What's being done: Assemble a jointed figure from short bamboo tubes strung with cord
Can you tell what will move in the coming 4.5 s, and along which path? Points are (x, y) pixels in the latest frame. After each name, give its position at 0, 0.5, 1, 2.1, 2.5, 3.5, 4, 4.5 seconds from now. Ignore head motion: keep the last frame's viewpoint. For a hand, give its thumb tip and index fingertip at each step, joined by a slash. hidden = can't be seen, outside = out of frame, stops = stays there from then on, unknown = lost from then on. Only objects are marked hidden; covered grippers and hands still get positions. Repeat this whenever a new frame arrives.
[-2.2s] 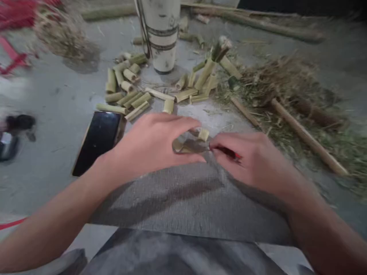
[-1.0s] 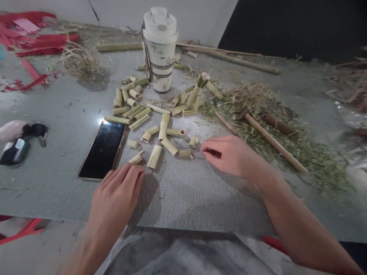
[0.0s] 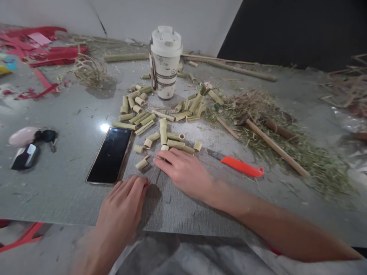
bamboo tube figure strung with cord: (164, 141) (163, 141) (164, 141) (164, 130) (164, 129) (162, 132) stops
left hand: (144, 185)/(147, 191) (141, 193)/(145, 199) (143, 186)/(141, 184) (188, 151)/(194, 152) (194, 151)/(193, 154) (189, 151)/(188, 156) (189, 151)/(189, 156) (189, 152)/(193, 155)
right hand: (167, 164)/(157, 163) (167, 164)/(158, 164) (196, 148)/(193, 153) (213, 152)/(212, 159) (209, 153)/(209, 160) (195, 155)/(197, 160) (194, 156)/(197, 162) (202, 153)/(204, 162)

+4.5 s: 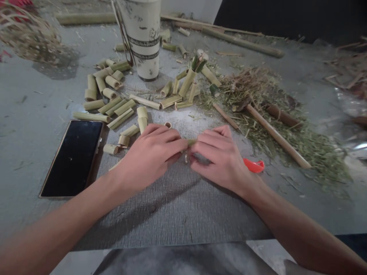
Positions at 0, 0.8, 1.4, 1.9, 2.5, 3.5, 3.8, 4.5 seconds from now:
left hand: (179, 148)/(184, 153) (179, 151)/(178, 160) stops

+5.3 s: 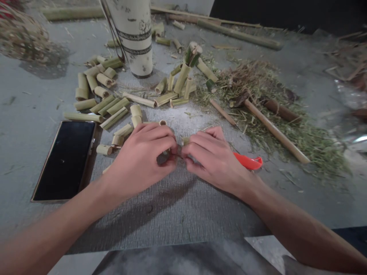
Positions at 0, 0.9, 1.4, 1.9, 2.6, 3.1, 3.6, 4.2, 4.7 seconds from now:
left hand: (170, 150)/(173, 158) (171, 150)/(173, 159) (174, 153)/(174, 160) (172, 153)/(173, 159) (166, 156)/(169, 163) (166, 149)/(173, 156) (169, 148)/(174, 153) (178, 153)/(177, 160) (177, 152)/(174, 160)
right hand: (188, 152)/(187, 162) (188, 152)/(187, 162) (188, 151)/(188, 162) (188, 152)/(188, 161) (190, 152)/(189, 160) (172, 167)/(187, 164) (193, 154)/(194, 163) (194, 160)/(193, 164) (191, 156)/(191, 161)

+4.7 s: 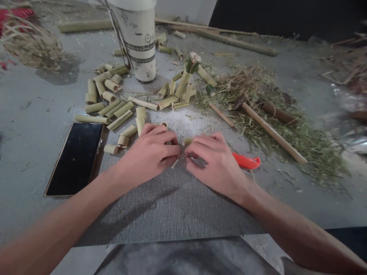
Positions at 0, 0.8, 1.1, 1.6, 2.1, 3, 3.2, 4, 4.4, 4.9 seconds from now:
right hand: (192, 155)/(192, 160) (192, 159)/(190, 152) (200, 155)/(199, 160) (195, 160)/(193, 164) (190, 155)/(186, 155) (192, 150)/(188, 161) (193, 151)/(187, 159) (194, 153)/(191, 161) (192, 156)/(189, 159) (194, 154)/(190, 161)

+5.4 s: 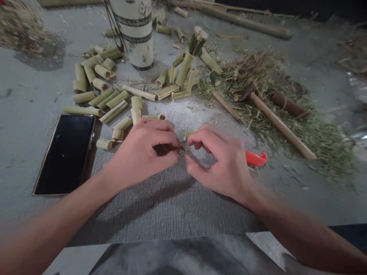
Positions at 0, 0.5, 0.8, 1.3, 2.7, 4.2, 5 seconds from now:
right hand: (193, 152)/(190, 152) (198, 149)/(198, 158) (193, 148)/(189, 153) (189, 153)/(192, 152) (191, 148)/(191, 154) stops

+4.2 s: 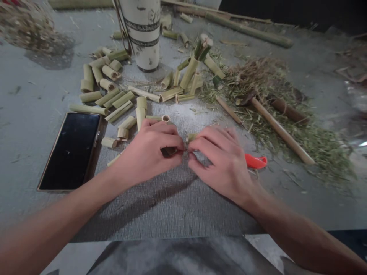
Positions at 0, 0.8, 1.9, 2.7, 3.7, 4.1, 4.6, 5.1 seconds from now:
bamboo tube figure strung with cord: (141, 118) (141, 118) (140, 119) (140, 119) (136, 129) stops
left hand: (179, 149)/(179, 158) (178, 149)/(179, 158) (178, 150)/(178, 159) (178, 152)/(179, 159) (124, 188)/(133, 190) (121, 185)/(130, 188) (126, 178)/(137, 176) (141, 170)/(148, 164)
right hand: (196, 148)/(193, 156) (193, 148)/(192, 155) (194, 153)/(200, 159) (195, 157)/(196, 160) (151, 160)/(147, 166) (149, 159)/(139, 164) (149, 154)/(138, 155) (143, 155)/(136, 159)

